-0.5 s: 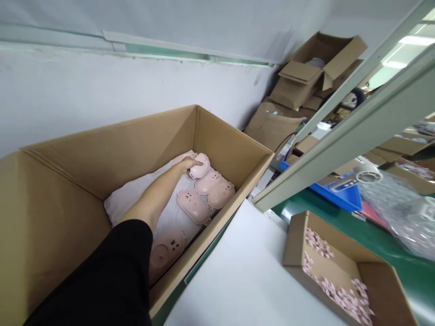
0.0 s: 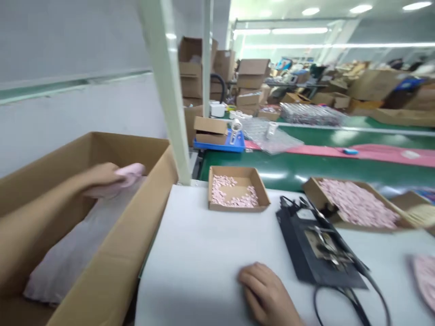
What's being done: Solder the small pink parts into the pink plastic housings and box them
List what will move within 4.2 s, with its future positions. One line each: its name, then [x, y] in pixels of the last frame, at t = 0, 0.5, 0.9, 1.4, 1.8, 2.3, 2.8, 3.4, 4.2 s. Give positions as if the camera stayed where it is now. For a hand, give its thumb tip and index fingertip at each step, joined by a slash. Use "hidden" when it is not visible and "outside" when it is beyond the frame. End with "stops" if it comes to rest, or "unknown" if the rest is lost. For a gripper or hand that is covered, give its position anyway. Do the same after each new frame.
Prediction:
pink plastic housing: [143, 217] [175, 281] [202, 258] [202, 274] [189, 272] [217, 279] [256, 302] outside [200, 278]
pink plastic housing: hidden [217, 272] [237, 274] [230, 286] stops
right hand: [252, 283]/[238, 281] outside/[230, 292] [259, 296]/[251, 271] [253, 190]/[252, 190] [246, 195]/[246, 189] [253, 197]/[247, 195] [254, 281]/[252, 278] [274, 288]/[277, 264] [299, 255]/[291, 234]

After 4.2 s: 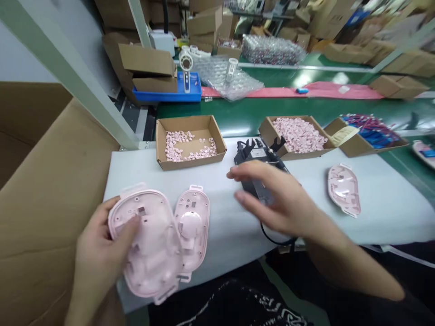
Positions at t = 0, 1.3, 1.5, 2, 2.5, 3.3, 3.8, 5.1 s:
black soldering iron: [278, 160] [278, 160] [278, 160] [278, 160] [278, 160] [304, 159] [265, 210] [262, 212]
pink plastic housing: [147, 243] [139, 226] stops
pink plastic housing: [192, 230] [207, 232] [211, 231] [212, 235] [212, 238] [210, 227] stops
left hand: [146, 213]/[136, 200] [202, 219]/[198, 203] [206, 222]/[202, 200] [207, 223]/[209, 208] [209, 223]/[210, 211] [208, 204]/[201, 198] [204, 207]/[201, 198] [207, 209]/[204, 199]
right hand: [236, 192]/[228, 173] [215, 217]/[209, 216] [210, 216]/[207, 216] [212, 216]/[214, 192] [214, 216]/[209, 202] [307, 164]/[302, 162] [268, 219]/[261, 207] [256, 213]/[255, 210]

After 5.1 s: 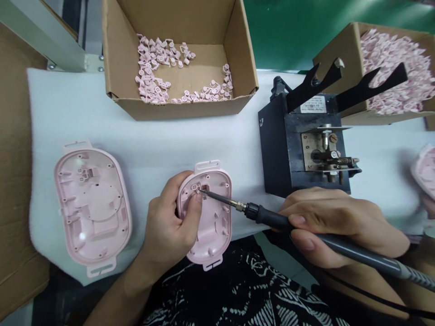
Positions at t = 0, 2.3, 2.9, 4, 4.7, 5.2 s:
black soldering iron: [309, 234] hidden [183, 247] [183, 234] [180, 235] hidden
pink plastic housing: [94, 207] [102, 218] [129, 223] [132, 222] [132, 221] [101, 251]
left hand: [200, 195]/[197, 178] [83, 190]/[75, 178] [117, 195]/[121, 182] [120, 194]/[123, 180] [120, 194]/[123, 181] [106, 200]/[105, 182]

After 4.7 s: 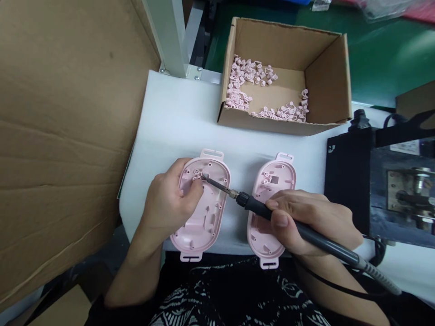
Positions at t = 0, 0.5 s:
black soldering iron: [292, 226] outside
pink plastic housing: [200, 205] [189, 222]
right hand: [269, 204]/[273, 219] outside

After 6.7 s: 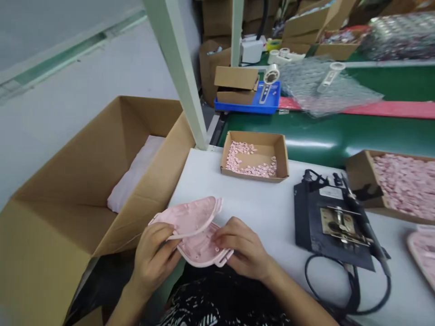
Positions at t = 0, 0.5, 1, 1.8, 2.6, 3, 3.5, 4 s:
pink plastic housing: [185, 217] [211, 200] [207, 205] [209, 235] [220, 255] [219, 256] [217, 259] [215, 263]
pink plastic housing: [204, 246] [255, 216] [254, 200] stops
left hand: [179, 240]/[182, 239] [224, 229]/[228, 216] [206, 191]/[203, 185] [212, 213]/[214, 198] [226, 229]/[232, 215] [226, 227]/[230, 215] [227, 228]/[228, 216] [223, 230]/[230, 219]
right hand: [222, 255]/[217, 248] [268, 251]/[255, 239] [250, 159]/[251, 163] [230, 183]/[230, 180] [238, 231]/[228, 221] [235, 234]/[228, 225] [227, 226]/[218, 212] [227, 230]/[213, 212]

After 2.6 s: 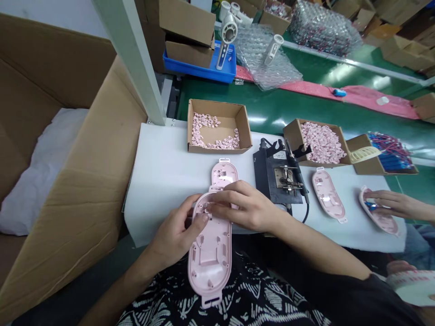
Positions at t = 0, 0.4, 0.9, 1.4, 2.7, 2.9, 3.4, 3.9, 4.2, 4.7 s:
pink plastic housing: [210, 248] [210, 250] [211, 258] [210, 263] [212, 262] [210, 263] [209, 255] [222, 243] [171, 196] [174, 186]
pink plastic housing: [224, 177] [224, 177] [224, 177] [224, 177] [224, 177] [224, 177] [224, 177] [224, 177] [224, 177] [231, 194]
left hand: [207, 215]/[209, 197] [207, 213]/[207, 198] [209, 214]/[205, 200] [204, 217]/[207, 203] [207, 217]/[209, 216] [206, 218]/[208, 217] [205, 213]/[210, 198] [218, 204]/[219, 193] [163, 179]/[157, 166] [224, 180]/[221, 171]
right hand: [221, 212]/[209, 207] [217, 217]/[208, 210] [210, 213]/[198, 201] [212, 217]/[193, 203] [216, 213]/[196, 205] [214, 214]/[196, 206] [217, 222]/[208, 215] [224, 218]/[225, 215] [247, 194]/[244, 191] [245, 191]/[240, 186]

